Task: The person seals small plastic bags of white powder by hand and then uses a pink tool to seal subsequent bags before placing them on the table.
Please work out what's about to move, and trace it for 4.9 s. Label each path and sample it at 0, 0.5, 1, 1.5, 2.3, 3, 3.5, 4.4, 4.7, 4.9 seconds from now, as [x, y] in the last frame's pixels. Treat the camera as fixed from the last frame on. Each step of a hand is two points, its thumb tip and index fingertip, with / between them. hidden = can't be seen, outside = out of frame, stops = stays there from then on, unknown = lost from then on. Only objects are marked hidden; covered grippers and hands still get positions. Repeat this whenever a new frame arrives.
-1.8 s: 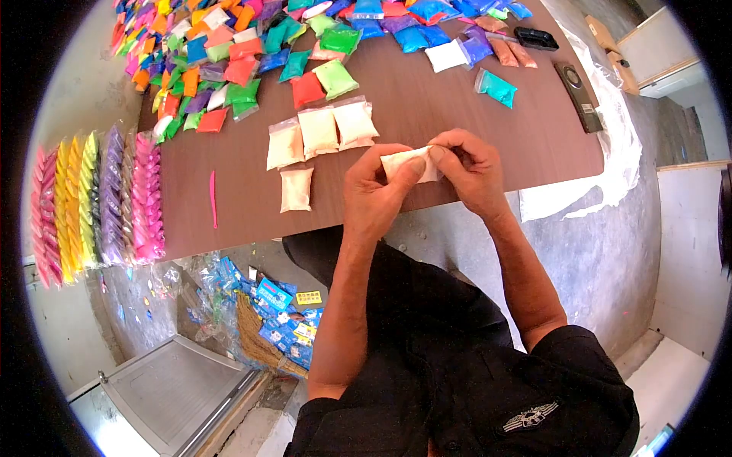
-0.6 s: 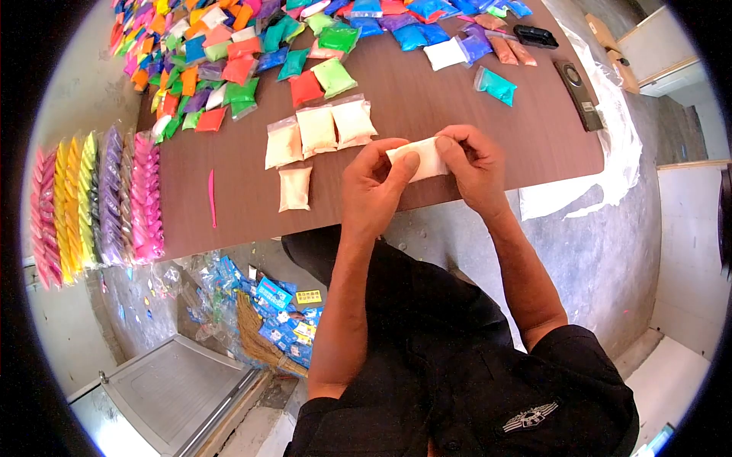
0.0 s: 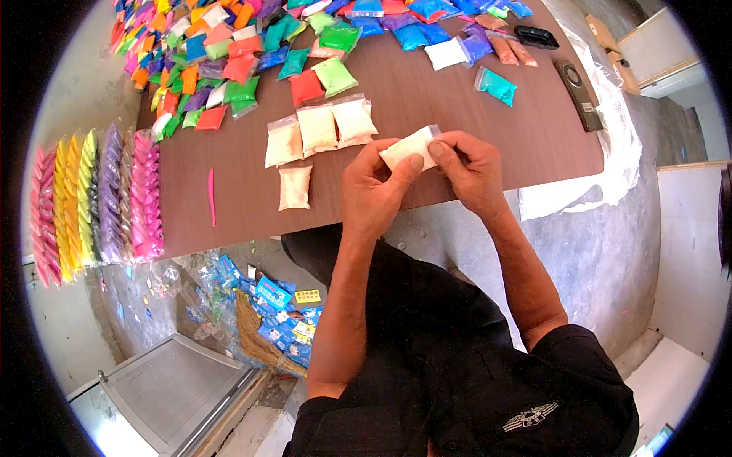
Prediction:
small zip bag of pale peach powder: [411, 152] [416, 145] [417, 139] [417, 149] [417, 166] [421, 163] [411, 158] [409, 168] [412, 172] [414, 171]
left hand: [418, 158]/[408, 146] [410, 156]/[405, 146] [420, 155]/[411, 146] [416, 152]/[410, 142] [419, 160]/[415, 153] [429, 159]/[424, 152] [421, 157]/[416, 151] stops

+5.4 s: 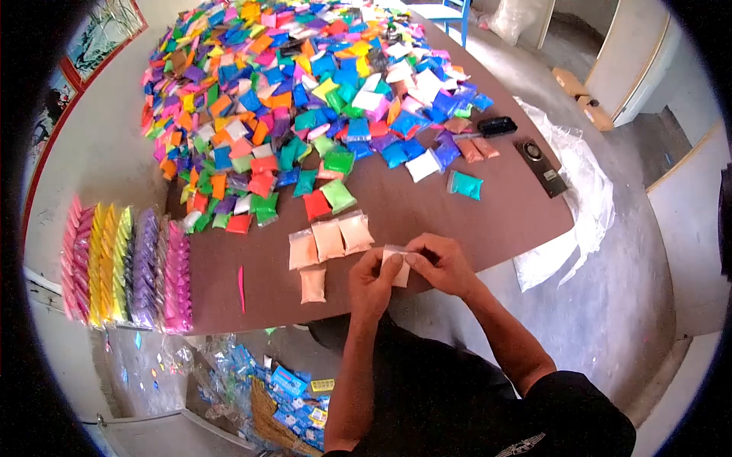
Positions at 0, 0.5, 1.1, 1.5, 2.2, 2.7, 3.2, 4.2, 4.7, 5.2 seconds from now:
small zip bag of pale peach powder: [396, 266] [397, 265] [404, 253] [406, 250] [409, 247] [408, 247] [407, 253] [406, 265] stops
left hand: [397, 257]/[400, 255] [402, 260]/[403, 261] [408, 259]/[405, 258] [408, 258]/[406, 254] [414, 261]/[409, 256] [415, 261]/[408, 257] [407, 260]/[405, 257] [399, 258]/[401, 254] [398, 256]/[399, 254] [394, 255]/[397, 254]
right hand: [413, 257]/[411, 254] [412, 254]/[412, 256] [420, 242]/[419, 244] [424, 241]/[421, 244] [428, 234]/[424, 239] [418, 246]/[419, 241] [417, 250]/[416, 245] [412, 254]/[411, 251] stops

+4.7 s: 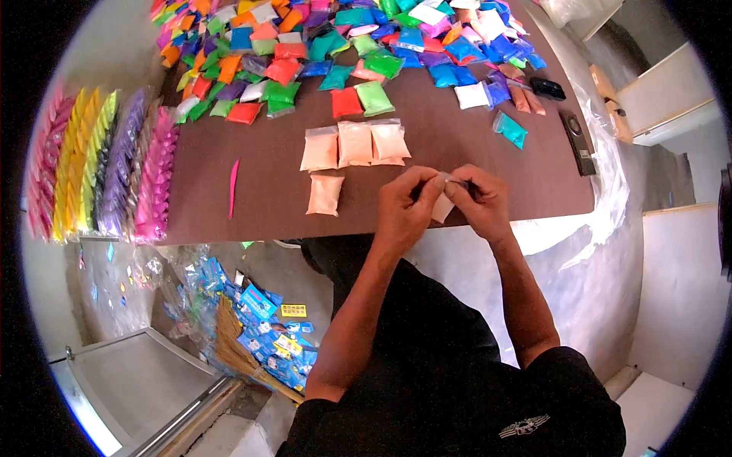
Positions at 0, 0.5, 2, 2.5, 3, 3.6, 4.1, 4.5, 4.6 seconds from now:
small zip bag of pale peach powder: [443, 200] [441, 195] [443, 249] [408, 286] [400, 293] [402, 280] [400, 278] [396, 285] [396, 286]
left hand: [441, 180]/[440, 179] [437, 177]/[437, 178] [430, 258]/[421, 233] [399, 285]/[398, 279] [388, 283]/[389, 281] [393, 288]/[390, 284] [394, 291]/[389, 282] [390, 287]/[388, 283] [390, 286]/[388, 284]
right hand: [449, 187]/[450, 184] [455, 183]/[454, 183] [456, 241]/[442, 233] [415, 279]/[406, 274] [402, 285]/[400, 279] [409, 275]/[402, 271] [406, 275]/[401, 265] [402, 282]/[398, 273] [403, 282]/[398, 274]

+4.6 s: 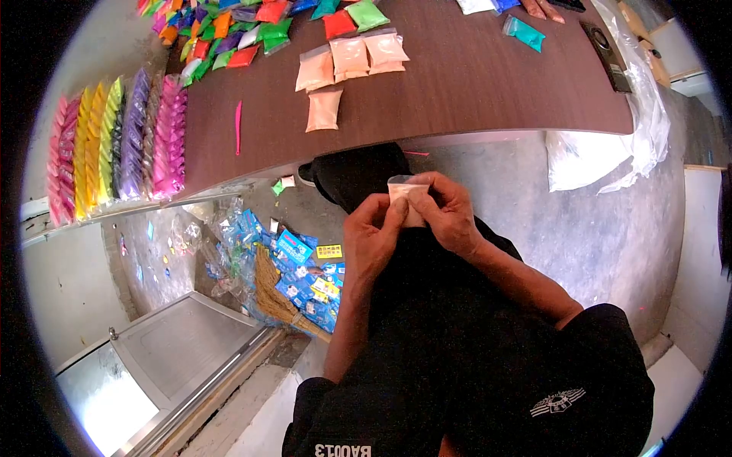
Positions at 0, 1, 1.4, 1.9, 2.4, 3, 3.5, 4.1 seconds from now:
small zip bag of pale peach powder: [407, 201] [476, 114] [485, 86] [480, 84] [479, 82] [478, 70] [498, 88] [499, 90]
pink plastic sculpting tool: [238, 127] [238, 127] [233, 123] [236, 117] [225, 113] [215, 122] [464, 89] [465, 76]
left hand: [399, 201]/[400, 201] [308, 168]/[304, 168] [237, 133]/[230, 133] [229, 124]/[226, 126] [221, 121]/[219, 120] [211, 130]/[210, 132] [455, 95]/[454, 85] [464, 73]/[453, 80]
right hand: [413, 195]/[408, 188] [486, 95]/[481, 93] [488, 67]/[488, 57] [491, 69]/[493, 54] [488, 68]/[491, 59] [480, 85]/[487, 70] [497, 121]/[505, 89] [501, 119]/[507, 92]

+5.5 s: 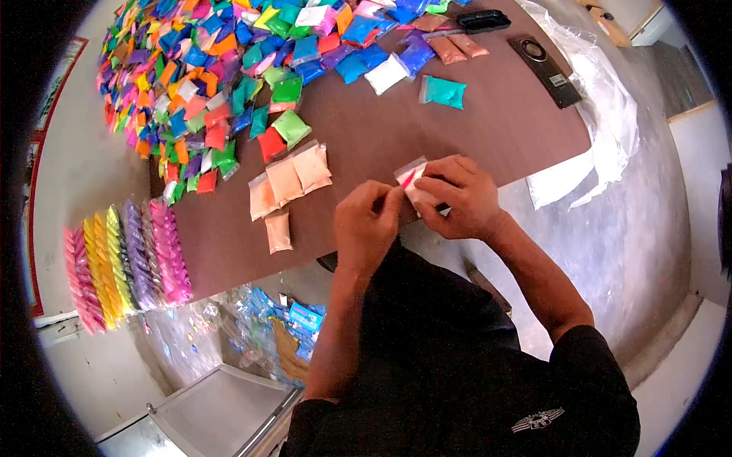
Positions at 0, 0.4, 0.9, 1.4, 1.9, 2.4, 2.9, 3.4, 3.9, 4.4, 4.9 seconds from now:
pink plastic sculpting tool: [404, 185] [395, 176] [404, 175] [410, 170] [420, 168] [419, 176] [401, 178] [393, 176] [400, 167] [423, 173] [415, 164]
left hand: [395, 189]/[387, 194] [386, 182]/[380, 186] [399, 180]/[392, 183] [401, 173]/[392, 176] [408, 168]/[401, 172] [410, 180]/[405, 181] [392, 184]/[389, 180] [386, 184]/[382, 181] [390, 173]/[388, 171] [413, 178]/[410, 175] [409, 171]/[404, 168]

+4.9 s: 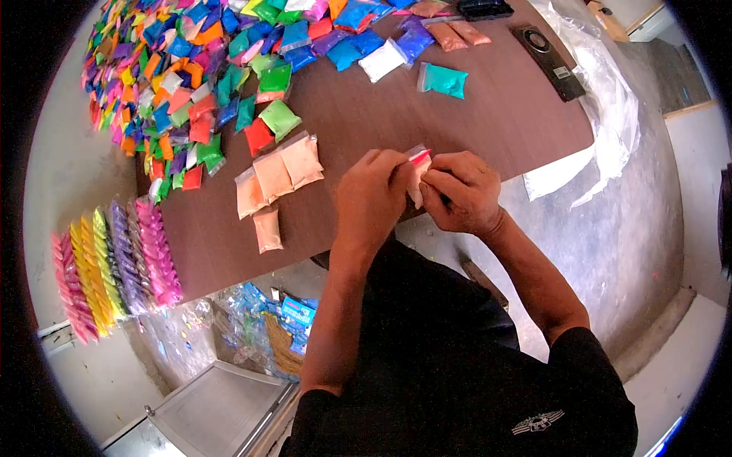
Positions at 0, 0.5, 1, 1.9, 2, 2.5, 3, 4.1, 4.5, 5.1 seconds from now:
small zip bag of pale peach powder: [419, 176] [413, 176] [411, 176] [414, 178] [415, 177] [412, 179] [414, 178] [407, 181] stops
pink plastic sculpting tool: [414, 158] [389, 166] [392, 174] [403, 189] [393, 186] [389, 183] [397, 183] [386, 184] [379, 185] [385, 183]
left hand: [407, 165]/[402, 161] [382, 172]/[376, 171] [386, 182]/[380, 181] [395, 198]/[391, 197] [387, 193]/[384, 194] [385, 194]/[379, 193] [396, 193]/[391, 194] [384, 195]/[377, 196] stops

